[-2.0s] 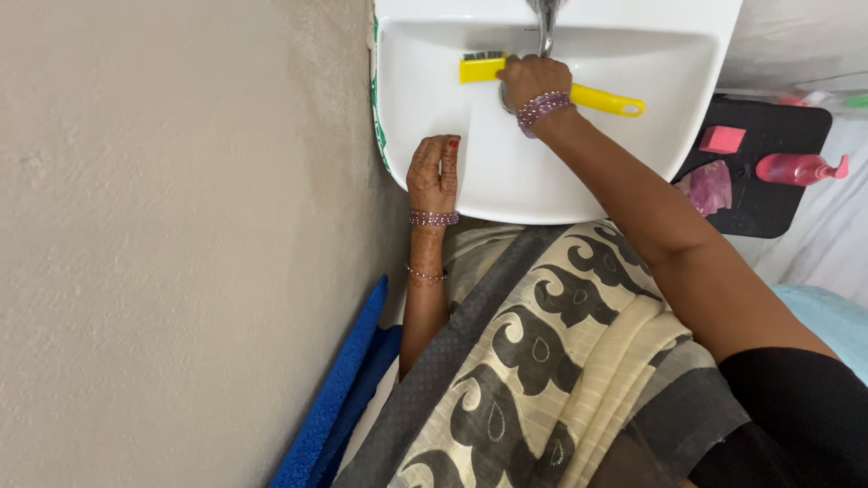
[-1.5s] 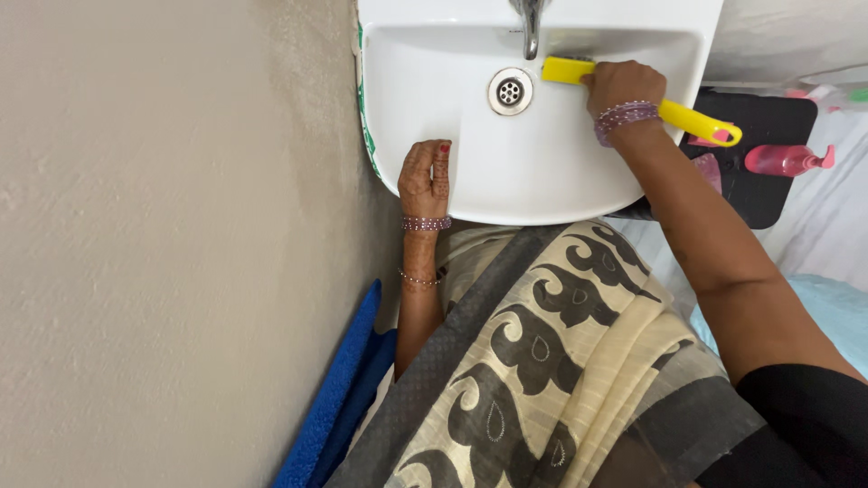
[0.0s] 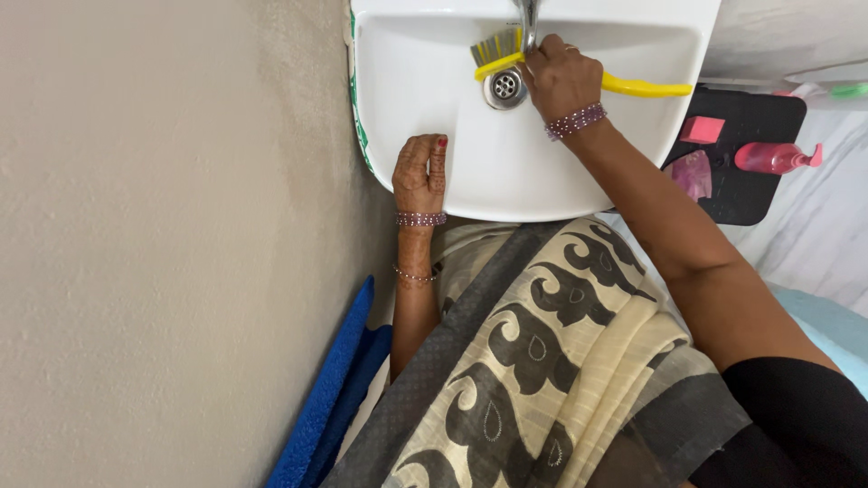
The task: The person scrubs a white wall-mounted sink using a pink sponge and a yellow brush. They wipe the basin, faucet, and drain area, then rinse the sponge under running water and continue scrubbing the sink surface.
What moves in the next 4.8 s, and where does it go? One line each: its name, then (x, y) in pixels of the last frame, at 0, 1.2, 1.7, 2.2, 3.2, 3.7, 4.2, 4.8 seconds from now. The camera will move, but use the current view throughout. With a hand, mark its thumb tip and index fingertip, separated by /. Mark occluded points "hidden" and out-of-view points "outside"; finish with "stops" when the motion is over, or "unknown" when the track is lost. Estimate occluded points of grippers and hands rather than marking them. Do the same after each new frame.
yellow scrub brush: (580, 73) (648, 75) (598, 72) (722, 93) (683, 91) (587, 98) (572, 116) (556, 113)
right hand: (525, 66)/(534, 54) (590, 57)/(604, 54) (539, 56)/(554, 50) (650, 66)/(669, 68) (610, 71)/(633, 67) (532, 81)/(557, 82) (526, 96)/(541, 96) (527, 104)/(527, 98)

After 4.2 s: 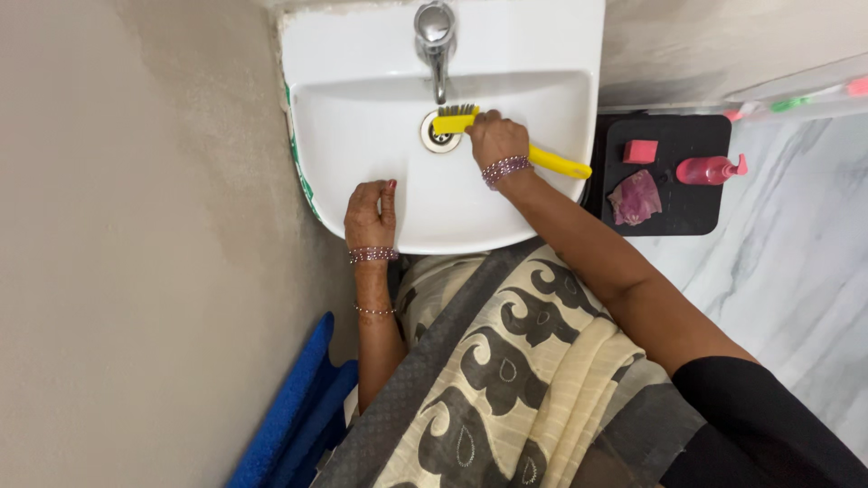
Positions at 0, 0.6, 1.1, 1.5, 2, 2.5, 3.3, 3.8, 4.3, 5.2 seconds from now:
yellow scrub brush: (513, 145) (499, 143) (466, 153) (461, 196) (453, 195) (404, 187) (418, 173) (427, 164) (425, 168) (425, 188)
left hand: (391, 183)/(385, 185) (379, 176)/(374, 180) (446, 193)/(427, 154) (455, 191)/(452, 150) (442, 198)/(438, 186) (413, 187)/(407, 170) (398, 179)/(393, 163) (414, 163)/(410, 151) (430, 181)/(425, 163) (434, 184)/(427, 159)
right hand: (469, 129)/(483, 128) (471, 136)/(471, 130) (463, 168)/(460, 140) (451, 189)/(462, 184) (411, 208)/(411, 206) (384, 240)/(384, 238) (316, 287)/(320, 284) (317, 309)/(323, 304) (317, 303)/(325, 298) (473, 179)/(478, 172)

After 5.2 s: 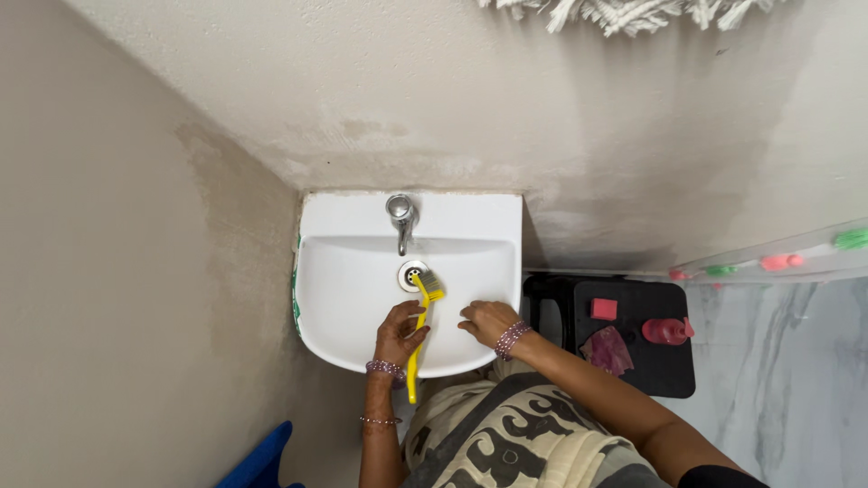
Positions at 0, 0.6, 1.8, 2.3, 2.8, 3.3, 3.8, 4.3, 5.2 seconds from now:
yellow scrub brush: (419, 332) (414, 329) (411, 328) (416, 326) (417, 325) (417, 294) (415, 287) (433, 240) (469, 254)
left hand: (427, 329)/(422, 309) (418, 323)/(415, 303) (417, 323)/(411, 301) (424, 323)/(412, 297) (424, 319)/(420, 294) (414, 298)/(425, 276) (410, 293)/(415, 277) (396, 272)/(400, 253) (377, 267)/(375, 241)
right hand: (461, 327)/(467, 321) (461, 320)/(470, 317) (461, 319)/(469, 316) (469, 321)/(476, 314) (458, 314)/(464, 305) (439, 307)/(444, 296) (432, 269)/(423, 265) (419, 230)/(427, 218) (432, 235)/(423, 209)

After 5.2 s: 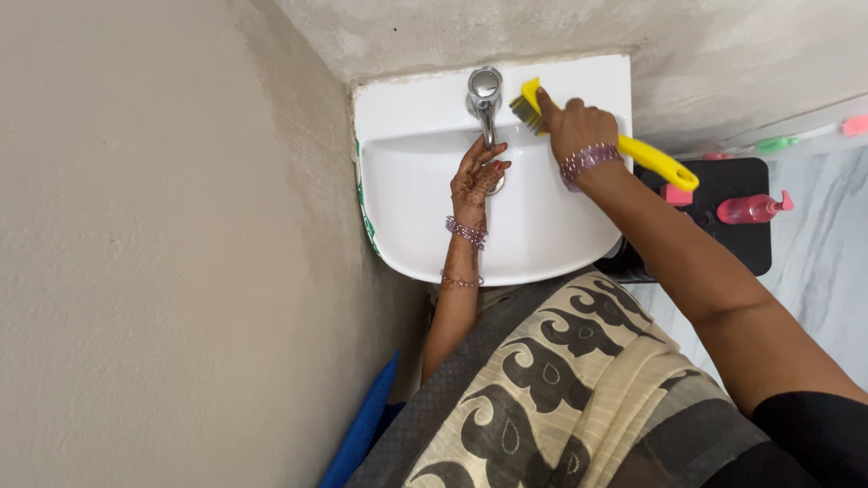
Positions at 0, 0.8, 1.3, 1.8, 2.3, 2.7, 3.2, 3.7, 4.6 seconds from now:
yellow scrub brush: (606, 137) (591, 107) (617, 123) (633, 108) (624, 89) (622, 84) (636, 95) (601, 68) (593, 122)
right hand: (557, 119)/(541, 88) (541, 99)/(528, 64) (561, 109)/(545, 80) (576, 99)/(553, 71) (570, 84)/(548, 59) (564, 74)/(542, 53) (580, 87)/(551, 65) (542, 72)/(511, 54) (541, 109)/(536, 72)

